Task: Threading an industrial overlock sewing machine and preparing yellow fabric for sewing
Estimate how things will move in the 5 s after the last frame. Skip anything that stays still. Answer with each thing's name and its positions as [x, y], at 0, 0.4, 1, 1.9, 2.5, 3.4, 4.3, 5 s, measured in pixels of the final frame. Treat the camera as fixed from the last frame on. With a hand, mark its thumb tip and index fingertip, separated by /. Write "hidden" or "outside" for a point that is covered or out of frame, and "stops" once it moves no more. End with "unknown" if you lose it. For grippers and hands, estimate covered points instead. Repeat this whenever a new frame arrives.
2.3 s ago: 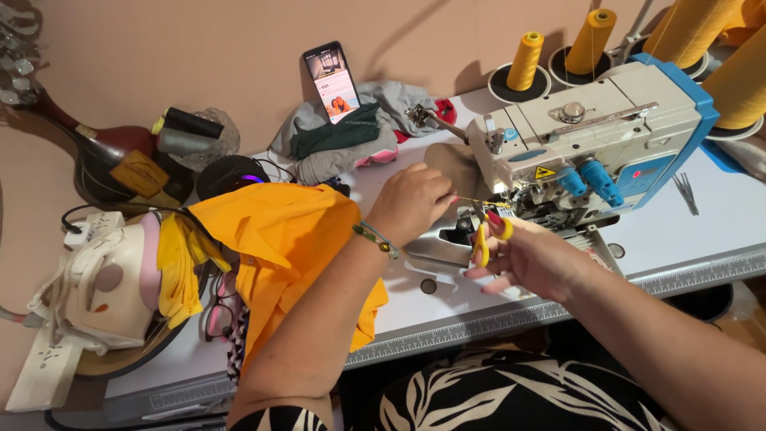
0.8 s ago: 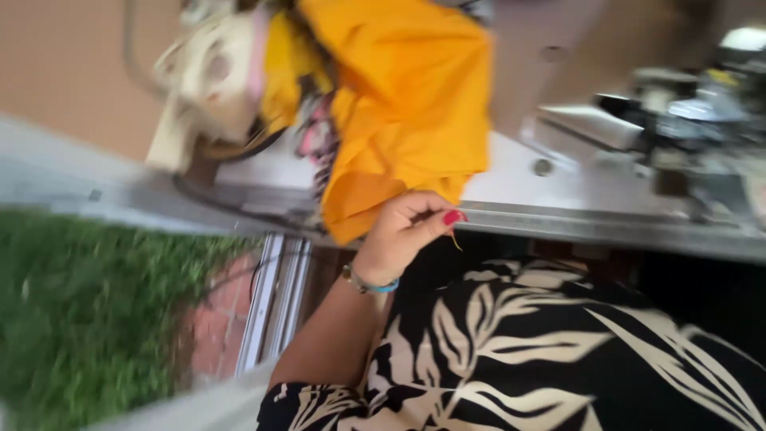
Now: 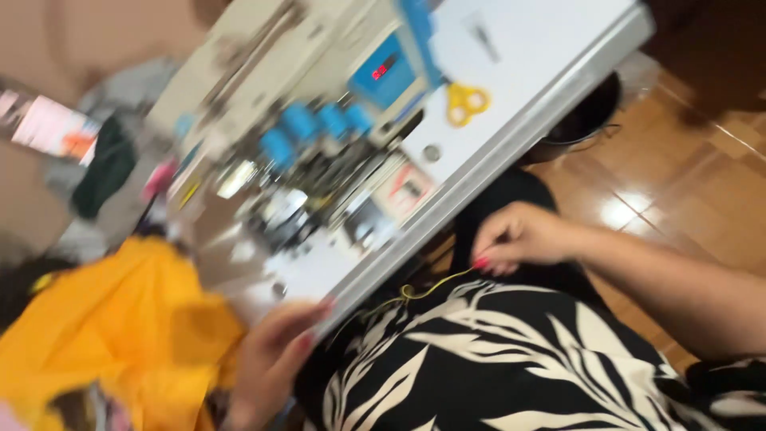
shiny metal cloth plate: [215, 245] [215, 245] [215, 245] [215, 245] [251, 216] [234, 200] stops
left hand: [308, 331]/[320, 312] [275, 324]/[288, 321] outside [251, 197]/[247, 179] [253, 190]/[248, 180] [246, 180]/[248, 182] [186, 124]/[190, 119] [277, 215]/[268, 228]
right hand: [483, 254]/[476, 256] [607, 80]/[608, 81] [549, 239]/[538, 218] [345, 297]/[331, 288] [262, 302]/[264, 295] [431, 68]/[425, 39] [427, 76]/[420, 49] [434, 62]/[425, 30]

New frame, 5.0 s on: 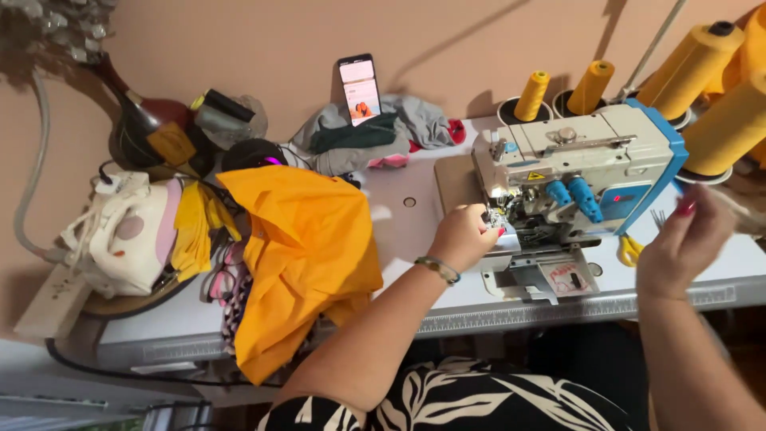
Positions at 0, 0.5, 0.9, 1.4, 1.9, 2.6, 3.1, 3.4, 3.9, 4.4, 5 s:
sewing machine front looper cover: [554, 278] [554, 278] [554, 278] [554, 278] [558, 278] [552, 243] [553, 243] [557, 245] stops
hinged needle guard with blue oval label: [487, 171] [487, 171] [487, 171] [487, 171] [487, 171] [487, 171] [505, 174] [527, 189] stops
left hand: [486, 227]/[477, 229] [501, 232]/[481, 218] [499, 234]/[483, 218] [501, 235]/[484, 228] [478, 233]/[476, 231] [479, 229]/[473, 232] [533, 225]/[524, 172] [540, 246]/[540, 220] [478, 281]/[475, 245] [445, 299]/[438, 265] [446, 300]/[450, 288]
right hand: [684, 207]/[691, 189] [484, 149]/[504, 148] [487, 152]/[496, 127] [494, 139]/[514, 122] [579, 301]/[612, 286] [562, 244]/[590, 248] [579, 247]/[586, 256] [584, 247]/[591, 257] [593, 244]/[598, 258] stops

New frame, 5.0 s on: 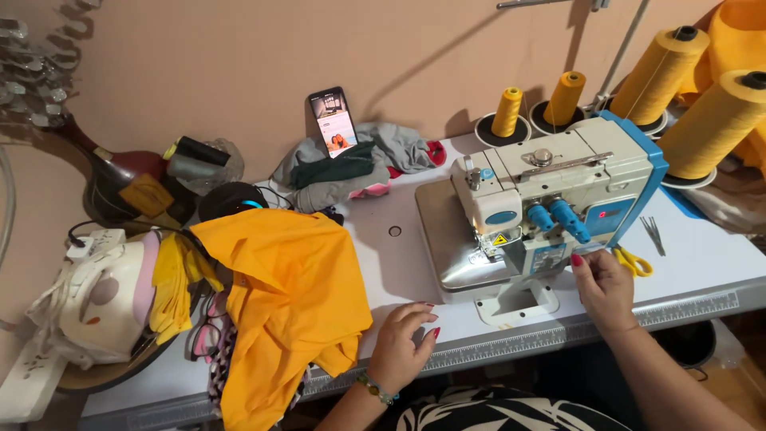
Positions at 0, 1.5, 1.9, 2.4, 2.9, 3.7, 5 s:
yellow fabric garment: [293, 299] [293, 299] [293, 299] [293, 299] [296, 293] [324, 315] [349, 307]
left hand: [432, 331]/[436, 319] [431, 331]/[436, 324] [436, 330]/[434, 317] [418, 352]/[423, 344] [229, 240]/[244, 234] [329, 249]/[331, 242] [277, 315]/[291, 299]

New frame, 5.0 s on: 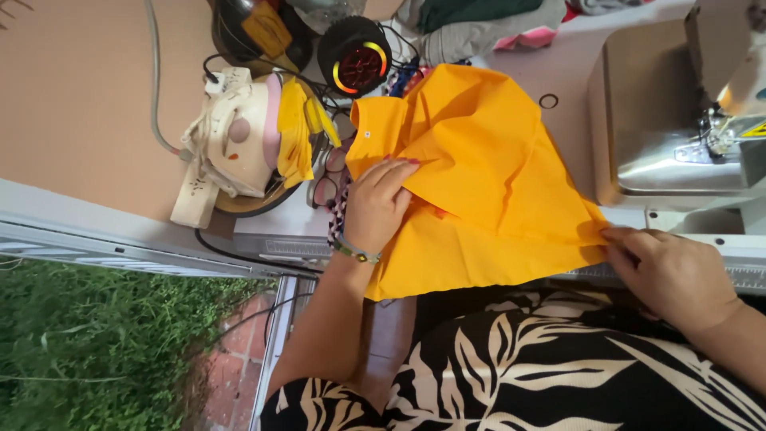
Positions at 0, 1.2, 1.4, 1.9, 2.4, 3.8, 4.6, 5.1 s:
yellow fabric garment: [473, 186] [474, 179] [471, 180] [470, 168] [508, 191] [500, 171] [539, 171] [584, 170]
left hand: [399, 182]/[417, 166] [430, 285]/[423, 288] [426, 287]/[415, 308] [454, 266]/[462, 254] [580, 87]/[592, 75] [668, 167]/[667, 137] [662, 165]/[664, 122] [717, 159]/[687, 100]
right hand: [612, 249]/[614, 233] [583, 198]/[568, 207] [573, 218]/[568, 216] [589, 221]/[583, 214] [637, 240]/[630, 244] [678, 246]/[672, 237] [702, 237]/[694, 223] [731, 222]/[713, 212]

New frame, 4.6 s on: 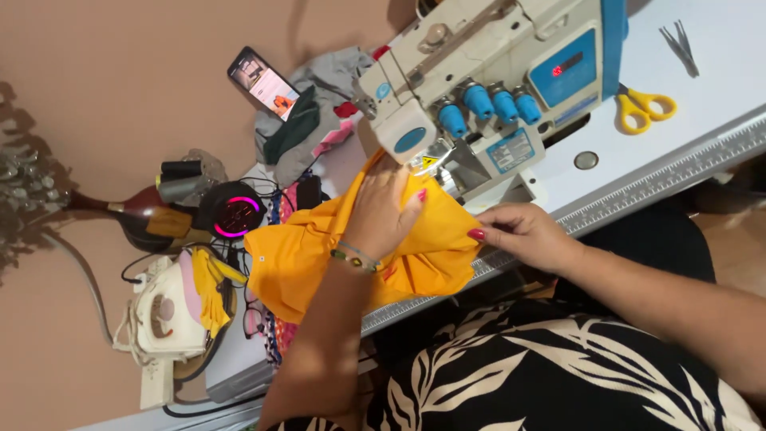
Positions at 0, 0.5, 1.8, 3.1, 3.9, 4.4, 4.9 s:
yellow fabric garment: [353, 245] [373, 233] [332, 251] [360, 246] stops
left hand: [419, 202]/[409, 172] [437, 187]/[410, 154] [441, 247]/[438, 203] [454, 217]/[417, 175] [449, 218]/[421, 175] [447, 215]/[420, 174] [444, 213]/[418, 171]
right hand: [468, 238]/[462, 230] [469, 223]/[460, 220] [459, 251]/[454, 244] [483, 282]/[480, 280] [484, 281]/[488, 283] [485, 281]/[486, 283] [491, 283]/[491, 282]

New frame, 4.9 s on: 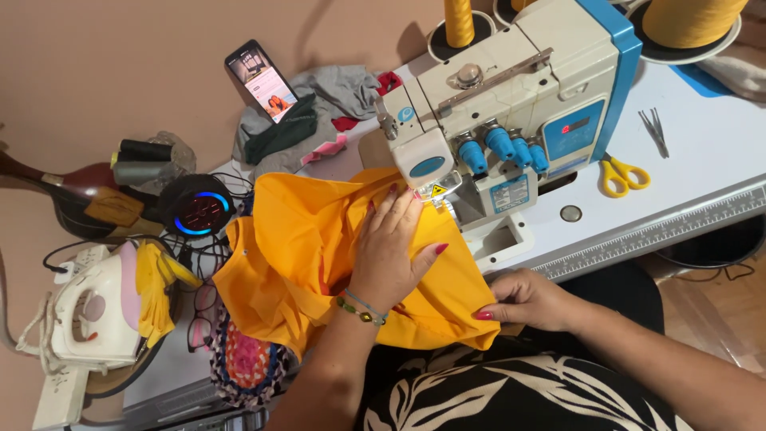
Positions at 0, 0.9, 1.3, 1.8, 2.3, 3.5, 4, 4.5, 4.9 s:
yellow fabric garment: [347, 261] [345, 253] [344, 247] [338, 232] [338, 217] [343, 266] [348, 258] [348, 254] [345, 244]
left hand: [443, 245]/[420, 200] [430, 236]/[414, 188] [425, 228]/[412, 174] [419, 202]/[406, 154] [412, 180]/[397, 134] [448, 271]/[436, 217] [436, 258]/[431, 214] [427, 241]/[416, 199] [414, 225]/[412, 183]
right hand: [476, 321]/[474, 320] [465, 323]/[467, 321] [464, 313]/[461, 309] [452, 282]/[448, 279] [450, 250]/[451, 257] [436, 323]/[436, 317] [443, 329]/[444, 326] [442, 305]/[444, 306] [436, 297]/[436, 291]

